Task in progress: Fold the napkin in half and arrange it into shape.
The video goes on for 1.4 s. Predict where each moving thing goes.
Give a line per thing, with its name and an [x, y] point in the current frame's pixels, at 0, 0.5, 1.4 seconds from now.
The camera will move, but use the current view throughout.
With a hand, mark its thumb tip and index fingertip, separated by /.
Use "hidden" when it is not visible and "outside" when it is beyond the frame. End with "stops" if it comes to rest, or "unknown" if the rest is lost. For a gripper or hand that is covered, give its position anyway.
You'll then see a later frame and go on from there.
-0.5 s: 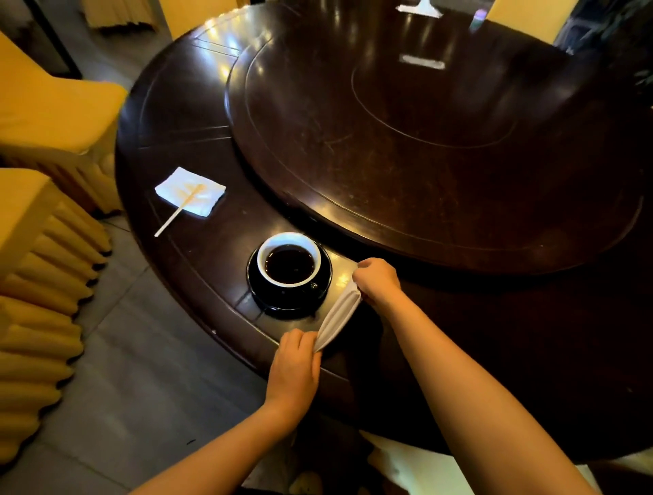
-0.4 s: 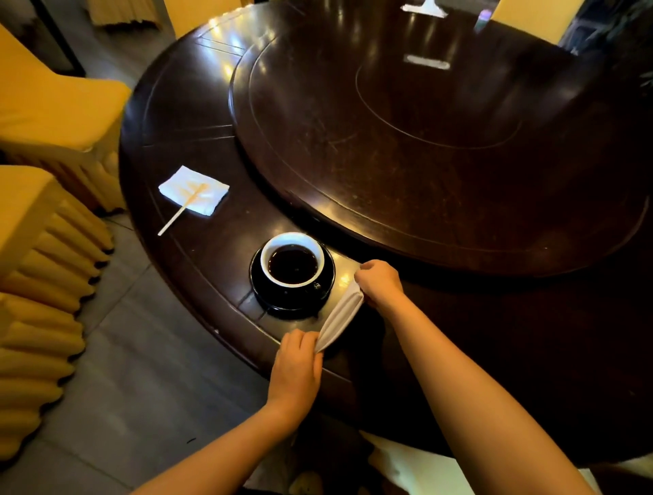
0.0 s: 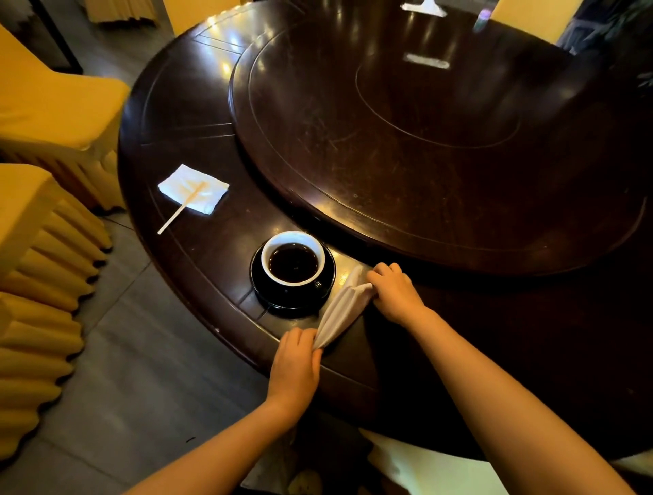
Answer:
left hand: [319, 348]/[318, 334] [317, 359]/[316, 344] [316, 361]/[314, 349]
right hand: [376, 293]/[369, 284] [378, 273]/[378, 282] [409, 293]/[409, 285]

